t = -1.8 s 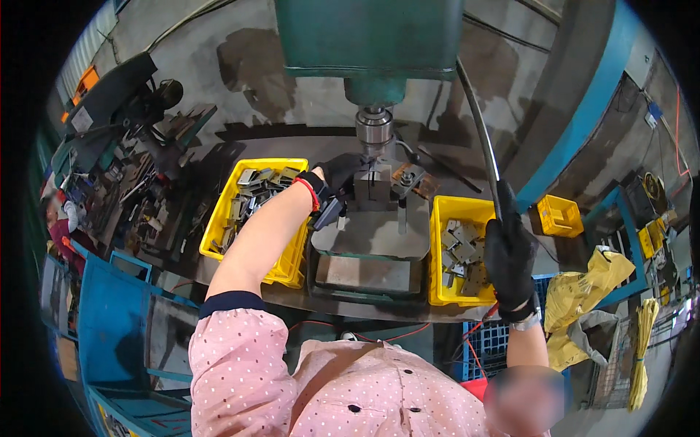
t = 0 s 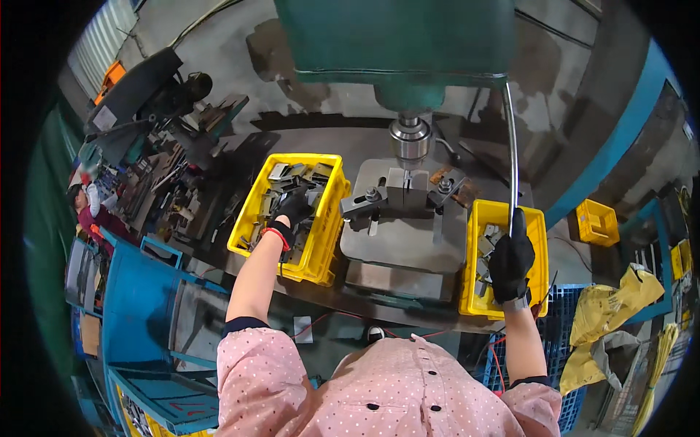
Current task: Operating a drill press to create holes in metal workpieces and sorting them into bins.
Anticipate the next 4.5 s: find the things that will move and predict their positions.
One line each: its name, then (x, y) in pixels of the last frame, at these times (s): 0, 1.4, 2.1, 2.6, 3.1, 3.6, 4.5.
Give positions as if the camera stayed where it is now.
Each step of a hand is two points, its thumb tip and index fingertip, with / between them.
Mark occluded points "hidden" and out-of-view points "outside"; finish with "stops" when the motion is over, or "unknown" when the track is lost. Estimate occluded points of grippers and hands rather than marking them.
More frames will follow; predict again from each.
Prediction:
drill press feed lever with black knob: (513, 158) (527, 167) (559, 179) (557, 172) stops
folded metal hinge plate: (407, 181) (407, 181) (407, 181) (416, 173) (412, 173) (417, 174) (426, 171)
folded metal hinge plate: hidden (303, 226) (329, 236) (327, 262) (334, 268) (341, 267) (352, 273)
left hand: (313, 207)/(310, 186) (301, 234)/(309, 228) (316, 243)/(322, 242) (317, 263)/(323, 267) (323, 273)/(328, 274) (330, 273)/(329, 280) (340, 277)/(345, 281)
right hand: (509, 237)/(515, 210) (516, 244)/(533, 211) (535, 213)/(531, 178) (423, 158)/(426, 166) (425, 167)/(415, 160) (423, 156)/(413, 149) (426, 155)/(419, 157)

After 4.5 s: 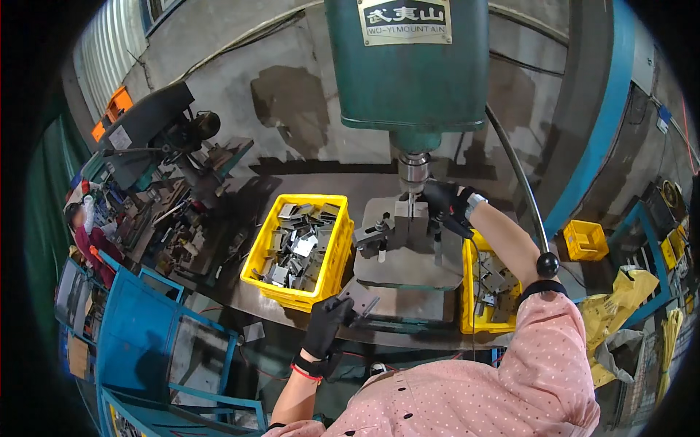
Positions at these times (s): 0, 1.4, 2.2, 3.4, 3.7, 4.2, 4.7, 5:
folded metal hinge plate: (359, 299) (369, 260) (390, 239) (400, 222) stops
red-handled metal file: hidden (531, 312) (453, 280) (534, 309) (521, 335) stops
left hand: (348, 304)/(353, 307) (361, 266)/(362, 274) (385, 244)/(380, 244) (403, 235)/(396, 241) (396, 240)/(390, 241) (400, 237)/(393, 240) stops
right hand: (411, 193)/(405, 196) (516, 329)/(536, 313) (438, 303)/(444, 285) (521, 317)/(530, 310) (532, 312)/(544, 304) (558, 285)/(572, 266) (544, 269)/(539, 231) (532, 260)/(533, 239)

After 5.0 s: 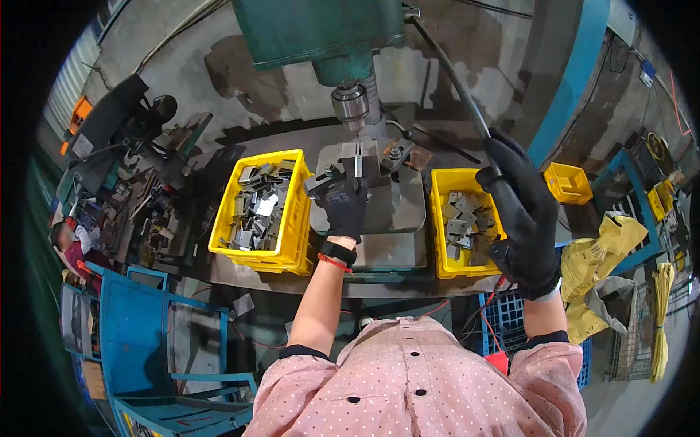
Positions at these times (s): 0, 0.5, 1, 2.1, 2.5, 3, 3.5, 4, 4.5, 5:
drill press feed lever with black knob: (462, 92) (459, 88) (460, 86) (454, 93) (449, 98) (445, 96) (442, 95) (444, 97) (449, 101) (450, 99)
folded metal hinge plate: (358, 166) (359, 167) (361, 164) (362, 155) stops
left hand: (363, 178)/(354, 186) (363, 180)/(354, 186) (363, 179)/(356, 183) (366, 168)/(356, 176) (365, 169)/(355, 177) (363, 167)/(338, 151) (359, 173)/(342, 145) stops
right hand: (495, 188)/(495, 164) (501, 179)/(486, 155) (497, 185)/(481, 150) (470, 188)/(474, 143) (462, 182)/(471, 147) (459, 181)/(466, 149) (454, 180)/(460, 150) (458, 180)/(464, 148) (459, 184)/(468, 149) (466, 184)/(468, 148)

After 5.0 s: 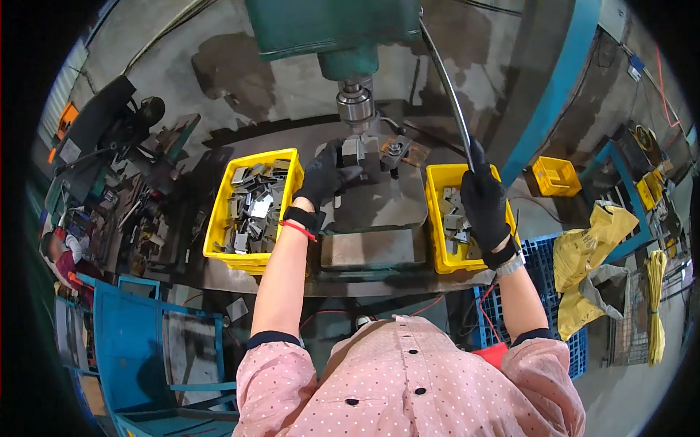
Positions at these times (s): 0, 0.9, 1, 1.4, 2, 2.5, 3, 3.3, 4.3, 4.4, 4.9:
drill press feed lever with black knob: (452, 96) (468, 97) (466, 96) (463, 94) (458, 98) (457, 99) (453, 104) (451, 102) (446, 94) stops
left hand: (358, 170)/(342, 142) (359, 160)/(344, 142) (356, 157)/(345, 143) (356, 142)/(359, 154) (357, 137)/(368, 145) (355, 140)/(367, 146) (350, 137)/(360, 145) (348, 134)/(362, 145) (352, 136)/(363, 146) stops
right hand: (470, 179)/(471, 145) (488, 172)/(492, 136) (488, 173)/(492, 135) (486, 178)/(489, 140) (478, 181)/(483, 143) (475, 181)/(480, 145) (469, 180)/(474, 148) stops

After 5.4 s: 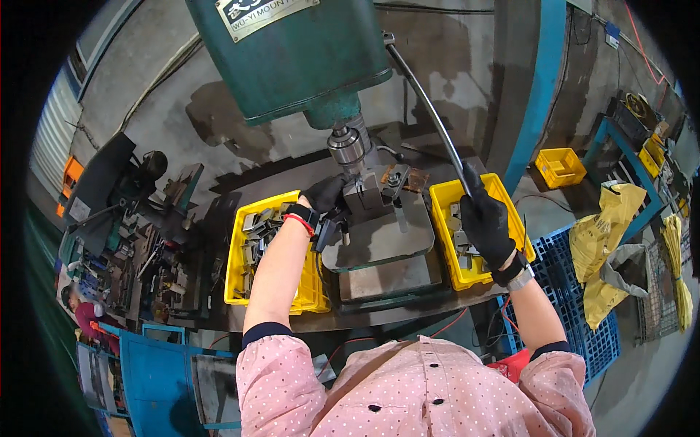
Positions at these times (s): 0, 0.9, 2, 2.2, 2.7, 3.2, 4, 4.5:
folded metal hinge plate: (359, 186) (357, 184) (358, 213) (360, 212) (356, 201) (358, 190) stops
left hand: (353, 182)/(361, 181) (354, 177)/(362, 178) (362, 227)/(353, 198) (366, 227)/(361, 201) (366, 228)/(358, 204) (367, 217)/(362, 197) (364, 205)/(353, 206) (363, 202)/(353, 203)
right hand: (467, 201)/(468, 168) (484, 196)/(480, 158) (479, 198)/(472, 160) (477, 197)/(476, 156) (479, 196)/(474, 158) (477, 196)/(472, 157) (467, 202)/(472, 159) (467, 202)/(466, 165)

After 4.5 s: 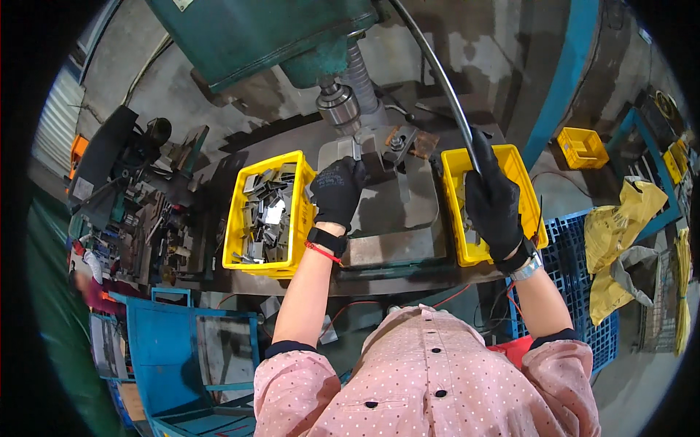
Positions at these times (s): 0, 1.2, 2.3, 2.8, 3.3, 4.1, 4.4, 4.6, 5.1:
drill press feed lever with black knob: (446, 85) (437, 76) (449, 85) (452, 89) (458, 76) (468, 79) (464, 82) (465, 87) (459, 91)
folded metal hinge plate: (357, 151) (357, 151) (360, 146) (361, 146) (361, 143) (365, 142) (367, 144) (372, 145) (366, 147)
left hand: (363, 167)/(352, 167) (362, 170)/(344, 141) (365, 163)/(348, 138) (361, 162)/(348, 141) (360, 160)/(346, 138) (362, 136)/(367, 155) (358, 147)/(364, 147) (363, 140)/(373, 146) (355, 136)/(365, 145)
right hand: (476, 177)/(477, 135) (468, 171)/(471, 135) (477, 170)/(479, 136) (478, 170)/(480, 135) (502, 161)/(495, 119) (516, 167)/(504, 119) (509, 171)/(499, 124) (502, 170)/(495, 129) (488, 172)/(485, 135)

